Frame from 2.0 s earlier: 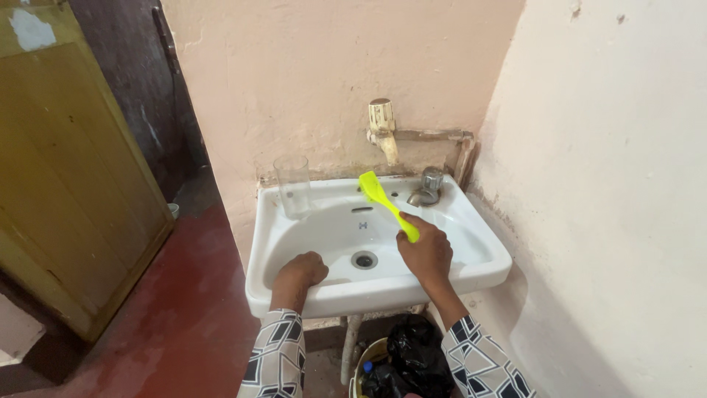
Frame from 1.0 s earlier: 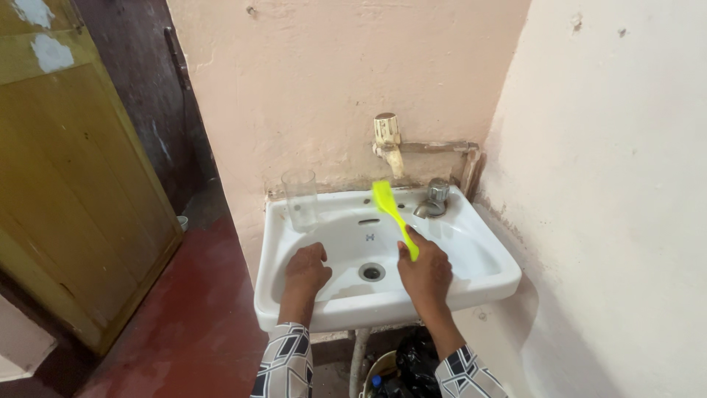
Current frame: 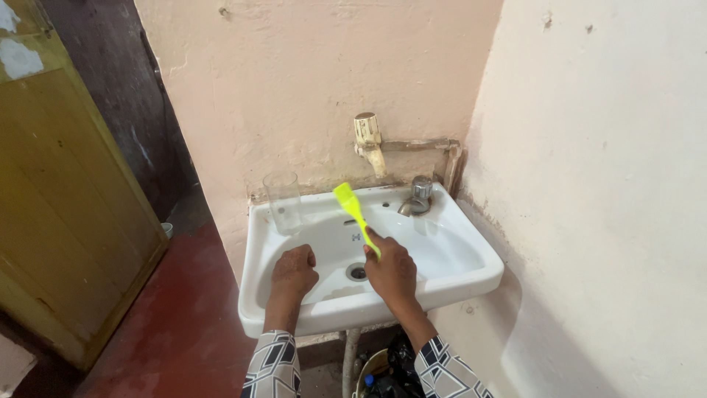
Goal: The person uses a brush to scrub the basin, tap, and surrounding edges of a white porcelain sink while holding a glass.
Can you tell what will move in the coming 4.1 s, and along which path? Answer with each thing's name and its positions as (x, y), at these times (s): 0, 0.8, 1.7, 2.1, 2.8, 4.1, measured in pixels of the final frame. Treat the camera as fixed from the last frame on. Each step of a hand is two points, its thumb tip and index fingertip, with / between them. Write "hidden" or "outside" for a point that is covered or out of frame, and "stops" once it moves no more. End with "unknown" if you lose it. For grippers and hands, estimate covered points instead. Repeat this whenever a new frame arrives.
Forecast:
neon yellow scrub brush: (360, 221) (396, 213) (353, 219) (383, 214) (342, 234) (379, 226)
right hand: (368, 248)/(370, 228) (387, 253)/(404, 220) (370, 260)/(361, 222) (382, 254)/(388, 222) (351, 260)/(350, 242) (384, 248)/(386, 234)

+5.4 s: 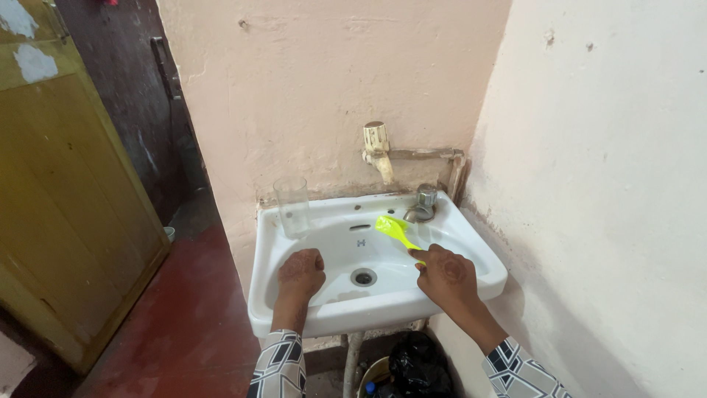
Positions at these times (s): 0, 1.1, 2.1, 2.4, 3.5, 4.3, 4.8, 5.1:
neon yellow scrub brush: (407, 243) (406, 243) (428, 258) (425, 243) (447, 255) (462, 250) (451, 266) (407, 260)
right hand: (422, 266)/(412, 251) (423, 264)/(416, 255) (438, 264)/(438, 260) (441, 257)/(439, 255) (467, 264)/(465, 261) (486, 267)/(481, 264) (472, 274)/(470, 271) (421, 266)/(421, 264)

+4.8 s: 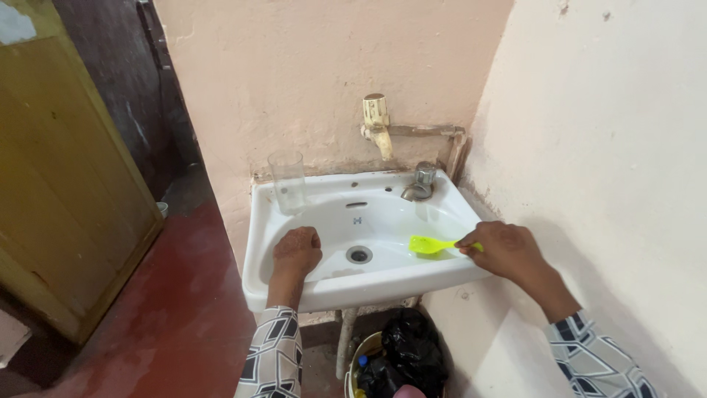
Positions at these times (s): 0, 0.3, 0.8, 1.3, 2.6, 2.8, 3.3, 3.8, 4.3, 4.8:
neon yellow scrub brush: (447, 244) (404, 238) (347, 262) (364, 245) (361, 239) (361, 236) (308, 204) (291, 182) (297, 216) (291, 186)
clear drinking glass: (288, 182) (288, 182) (288, 182) (288, 182) (306, 214) (305, 236) (300, 243) (306, 248) stops
left hand: (312, 251)/(317, 249) (311, 250)/(315, 248) (312, 236)/(314, 238) (311, 233)/(312, 235) (325, 229)/(284, 201) (323, 251)/(286, 223) (320, 259)/(283, 231) (323, 263)/(288, 228) stops
right hand: (468, 252)/(467, 250) (418, 244)/(417, 242) (368, 269)/(362, 261) (377, 253)/(377, 248) (376, 252)/(375, 240) (378, 246)/(377, 234) (336, 208)/(337, 197) (311, 189)/(316, 182) (325, 221)/(322, 210) (312, 197)/(317, 190)

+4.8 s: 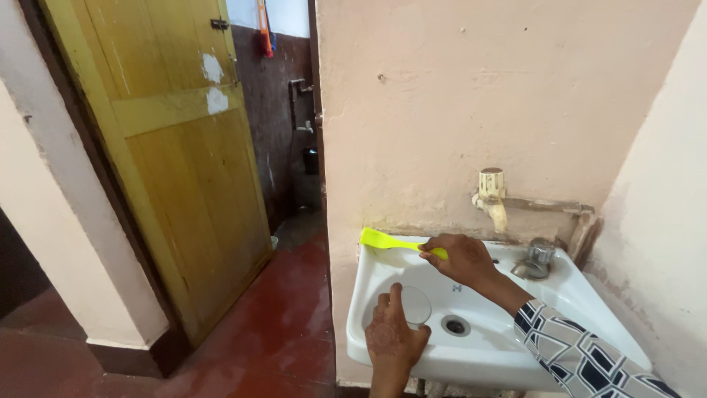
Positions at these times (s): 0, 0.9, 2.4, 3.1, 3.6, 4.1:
neon yellow scrub brush: (403, 244) (441, 255) (474, 258) (415, 250) (438, 261) (460, 256)
right hand: (422, 259)/(427, 252) (457, 262)/(464, 255) (498, 277)/(499, 260) (428, 271)/(431, 256) (461, 272)/(459, 264) (489, 272)/(479, 255)

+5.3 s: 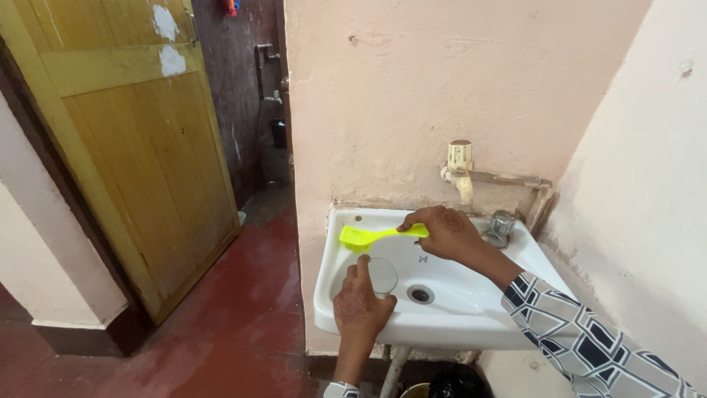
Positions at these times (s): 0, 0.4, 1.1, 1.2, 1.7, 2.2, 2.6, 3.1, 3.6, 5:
neon yellow scrub brush: (383, 234) (390, 232) (450, 234) (460, 236) (419, 240) (396, 251) (387, 257) (401, 237) (455, 246) (471, 252)
right hand: (422, 243)/(408, 229) (423, 249)/(405, 234) (485, 251)/(467, 236) (496, 253)/(478, 238) (449, 256)/(431, 246) (426, 263)/(409, 256) (438, 272)/(407, 260) (431, 252)/(414, 240) (490, 273)/(470, 254) (493, 284)/(481, 263)

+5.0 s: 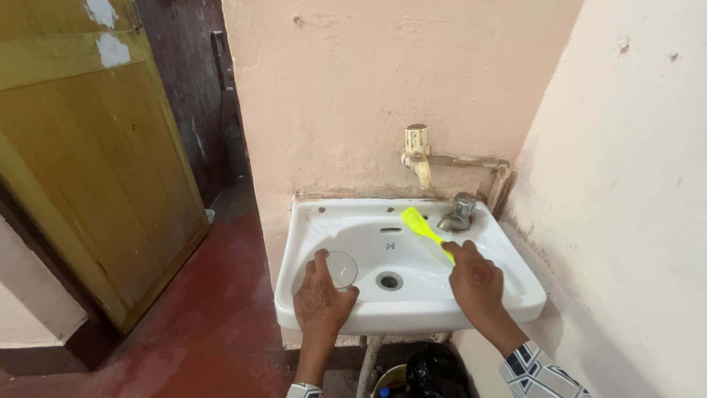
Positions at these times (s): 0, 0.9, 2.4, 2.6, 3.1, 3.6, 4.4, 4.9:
neon yellow scrub brush: (433, 235) (337, 227) (361, 231) (401, 235) (423, 221) (342, 218) (392, 216) (364, 216)
right hand: (456, 264)/(443, 245) (356, 243)/(356, 236) (378, 252)/(376, 247) (414, 256)/(411, 248) (429, 253)/(435, 230) (360, 250)/(355, 226) (404, 249)/(401, 227) (382, 245)/(376, 225)

